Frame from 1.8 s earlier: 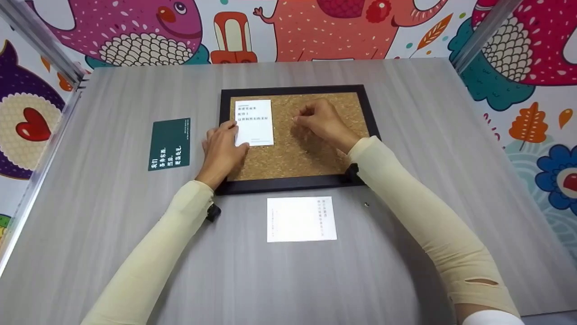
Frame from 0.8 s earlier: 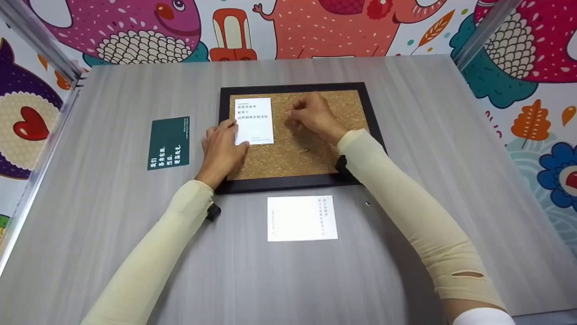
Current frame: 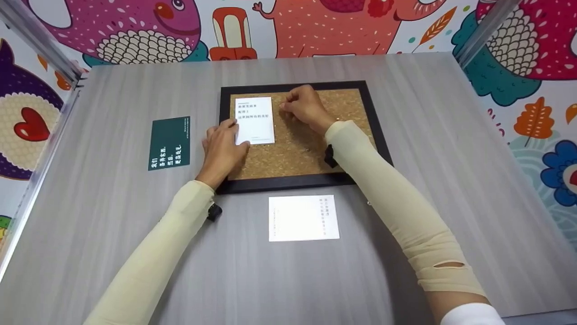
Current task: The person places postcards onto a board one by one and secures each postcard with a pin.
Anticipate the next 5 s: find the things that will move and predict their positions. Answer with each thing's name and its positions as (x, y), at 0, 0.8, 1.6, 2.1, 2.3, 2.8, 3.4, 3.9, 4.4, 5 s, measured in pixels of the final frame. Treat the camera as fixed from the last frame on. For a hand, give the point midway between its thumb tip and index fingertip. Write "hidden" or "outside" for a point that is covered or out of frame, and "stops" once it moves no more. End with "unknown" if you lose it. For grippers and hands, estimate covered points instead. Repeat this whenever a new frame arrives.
small metal pin: (280, 107) (274, 103) (268, 100) (267, 100) (267, 101) hidden hidden hidden hidden hidden
right hand: (282, 110) (276, 107) (269, 102) (268, 103) (268, 103) (269, 103) (270, 101) stops

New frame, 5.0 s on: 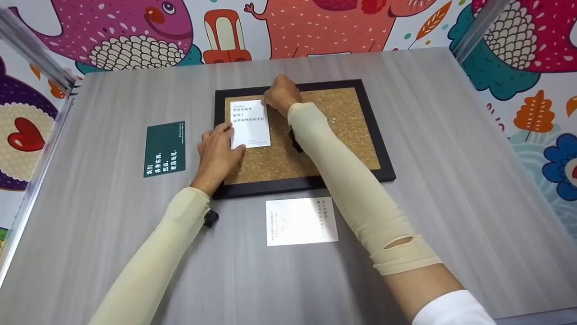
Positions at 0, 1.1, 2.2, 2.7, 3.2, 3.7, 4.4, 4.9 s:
left hand: (238, 141) (237, 141) (198, 143) (177, 151) (170, 155) (167, 155) (162, 164) (141, 158)

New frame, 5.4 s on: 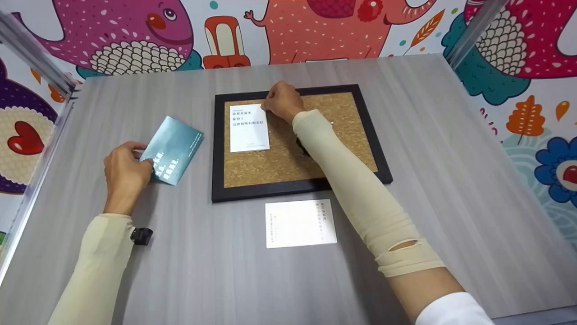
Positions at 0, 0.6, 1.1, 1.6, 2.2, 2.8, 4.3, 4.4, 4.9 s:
dark green postcard: (170, 151) (171, 150) (172, 141) (182, 138) (201, 142) (221, 147) (241, 151) (243, 152) (250, 157)
left hand: (145, 157) (148, 154) (149, 147) (157, 145) (176, 146) (198, 150) (218, 149) (220, 149) (229, 150)

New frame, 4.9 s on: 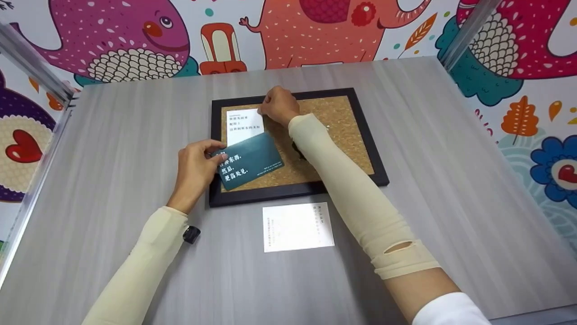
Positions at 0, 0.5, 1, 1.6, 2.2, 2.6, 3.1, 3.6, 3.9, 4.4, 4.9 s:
dark green postcard: (247, 162) (253, 164) (256, 166) stops
left hand: (226, 155) (232, 157) (236, 158) (240, 159) (240, 161) (240, 161) (239, 161) (241, 164) (240, 167) (239, 176) (238, 182)

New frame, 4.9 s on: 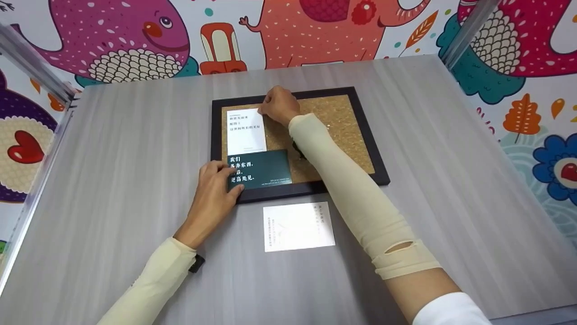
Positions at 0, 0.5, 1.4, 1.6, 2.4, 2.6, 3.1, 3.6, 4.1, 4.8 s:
right hand: (260, 113) (261, 114) (277, 122) (278, 124) (282, 141) (283, 146) (286, 157) (290, 166) (298, 171) (311, 174)

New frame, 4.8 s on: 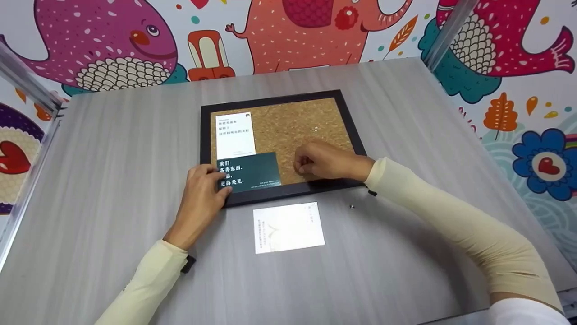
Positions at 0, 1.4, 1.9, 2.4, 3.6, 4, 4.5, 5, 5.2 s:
right hand: (299, 175) (350, 213) (355, 215) (359, 214) (338, 200) (326, 193) (315, 186) (304, 175) (300, 174)

